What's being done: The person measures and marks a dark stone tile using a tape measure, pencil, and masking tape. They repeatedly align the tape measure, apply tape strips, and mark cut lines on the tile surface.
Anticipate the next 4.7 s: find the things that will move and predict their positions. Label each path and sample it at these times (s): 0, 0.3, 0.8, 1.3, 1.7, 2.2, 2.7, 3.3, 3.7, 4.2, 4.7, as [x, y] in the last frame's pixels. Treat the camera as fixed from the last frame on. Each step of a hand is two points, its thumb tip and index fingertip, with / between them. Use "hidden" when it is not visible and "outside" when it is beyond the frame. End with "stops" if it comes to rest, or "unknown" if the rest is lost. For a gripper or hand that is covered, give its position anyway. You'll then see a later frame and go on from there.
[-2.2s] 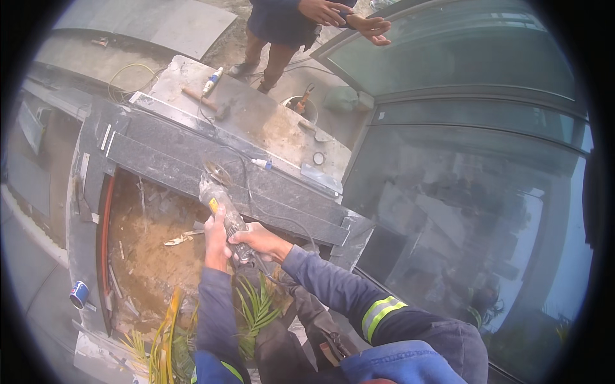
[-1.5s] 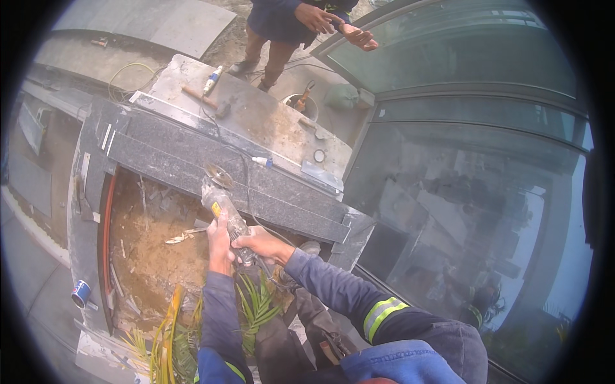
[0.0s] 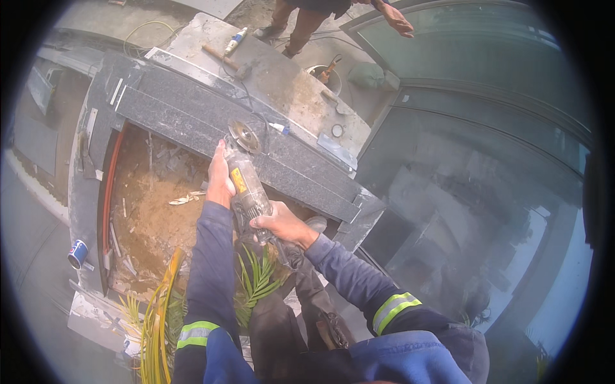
angle grinder: [247, 182] [254, 185] [253, 187] [311, 161] [385, 132] [378, 154] [312, 224] [358, 262] [332, 241] [204, 202] [173, 181]
left hand: [222, 139]/[243, 144] [229, 142]/[247, 147] [214, 158]/[243, 156] [255, 139]/[259, 127] [384, 104]/[363, 71] [374, 126]/[341, 100] [330, 242]/[314, 229] [367, 272]/[354, 252] [337, 266]/[323, 245] [216, 208]/[214, 205] [181, 180]/[181, 178]
right hand: [252, 223]/[251, 215] [259, 226]/[258, 220] [260, 236]/[257, 227] [317, 197]/[295, 186] [380, 162]/[359, 145] [370, 184]/[353, 171] [313, 283]/[317, 253] [361, 232]/[379, 186] [416, 246]/[423, 213] [346, 238]/[356, 229] [321, 180]/[334, 171]

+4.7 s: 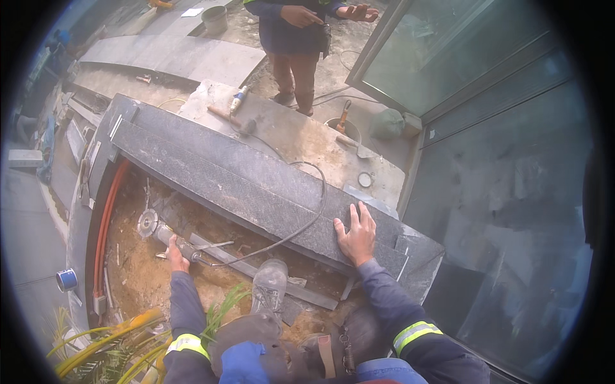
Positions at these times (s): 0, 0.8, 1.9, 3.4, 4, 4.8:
angle grinder: [165, 235] [181, 250] stops
left hand: [173, 235]/[175, 235] [250, 175]/[240, 161] [277, 190]/[269, 167] [357, 257]/[374, 232] [333, 260]/[334, 256] [326, 260]/[327, 258]
right hand: [337, 222]/[354, 206] [338, 221]/[353, 209] [328, 249]/[352, 225] [405, 287]/[429, 277] [394, 320]/[416, 301] [385, 314]/[399, 292]

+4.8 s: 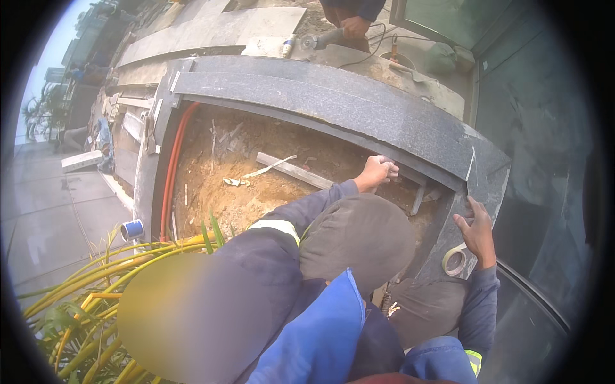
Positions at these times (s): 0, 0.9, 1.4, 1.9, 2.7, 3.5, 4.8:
long dark stone tile strip: [341, 110] [326, 107] [318, 157] [315, 175] [339, 158] [331, 110] [331, 102]
left hand: [392, 165]/[393, 166] [291, 110]/[294, 120] [257, 143]/[283, 141] [261, 153]/[285, 158] [284, 138]/[301, 143] [279, 117]/[262, 98] [407, 142]/[426, 117]
right hand: [457, 221]/[469, 195] [454, 192]/[459, 156] [454, 239]/[463, 212] [433, 237]/[432, 223] [468, 216]/[485, 202] [431, 133]/[446, 135] [455, 173]/[484, 164]

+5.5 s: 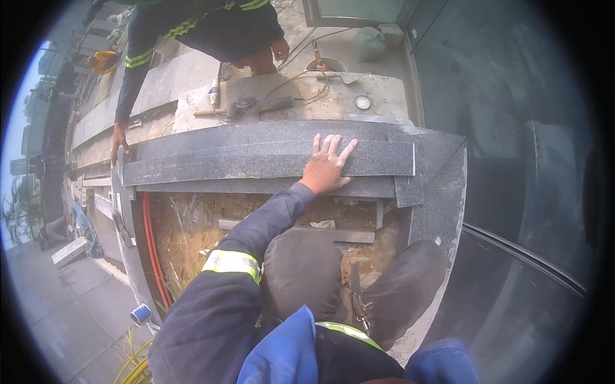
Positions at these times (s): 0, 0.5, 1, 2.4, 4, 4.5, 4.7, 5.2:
long dark stone tile strip: [264, 160] [271, 160] [291, 147] [264, 154] [344, 152] stops
left hand: [350, 177]/[356, 139] [346, 177]/[353, 139] [341, 171]/[347, 136] [317, 165]/[321, 151] [387, 164]/[398, 127] [389, 134]/[370, 117] [389, 134]/[371, 117] [389, 137]/[375, 124]
right hand: [382, 341]/[380, 339] [368, 338]/[368, 334] [346, 356]/[348, 351] [445, 191]/[453, 181] [429, 184]/[448, 177] [431, 201]/[450, 190] [416, 195]/[438, 178] [403, 207]/[405, 191]

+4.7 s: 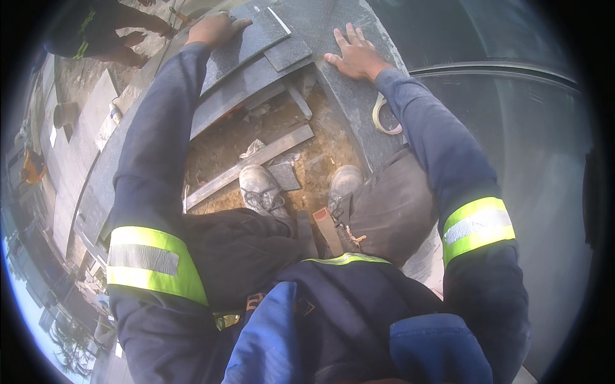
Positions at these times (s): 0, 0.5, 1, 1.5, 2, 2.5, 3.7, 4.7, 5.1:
tape measure with green blade: hidden hidden hidden [77, 127] [104, 166] [224, 153] [193, 196] [187, 174] [189, 171]
thin dark pencil: hidden hidden [315, 62] [322, 46] hidden hidden hidden hidden hidden
left hand: [248, 23]/[226, 24] [246, 25]/[228, 26] [243, 20]/[233, 9] [224, 22]/[220, 9] [111, 161]/[89, 176] [208, 144]/[223, 146] [188, 177]/[189, 178] [189, 160]/[190, 147] [190, 159]/[191, 150]
right hand: [325, 60]/[341, 30] [305, 75]/[299, 60] [304, 78]/[298, 76] [312, 65]/[313, 57] [286, 62]/[282, 63] [216, 163]/[220, 141] [291, 75]/[288, 77] [293, 79]/[297, 77] [295, 80]/[298, 77]

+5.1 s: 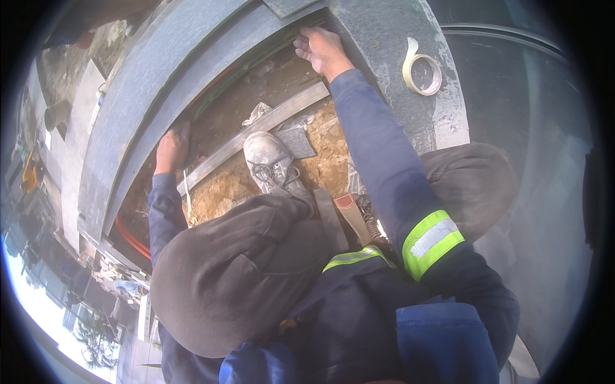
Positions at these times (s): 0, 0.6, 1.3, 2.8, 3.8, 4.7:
tape measure with green blade: [183, 149] [182, 150] [185, 148] [239, 111] [231, 72] [242, 28]
left hand: [185, 134]/[185, 123] [184, 129]/[183, 125] [189, 124]/[185, 133] [239, 80]/[235, 81] [233, 25]/[231, 32] outside/[230, 7]
right hand: [301, 31]/[304, 28] [297, 31]/[299, 29] [292, 37]/[295, 34] [294, 40]/[302, 36] [251, 25]/[262, 11] outside

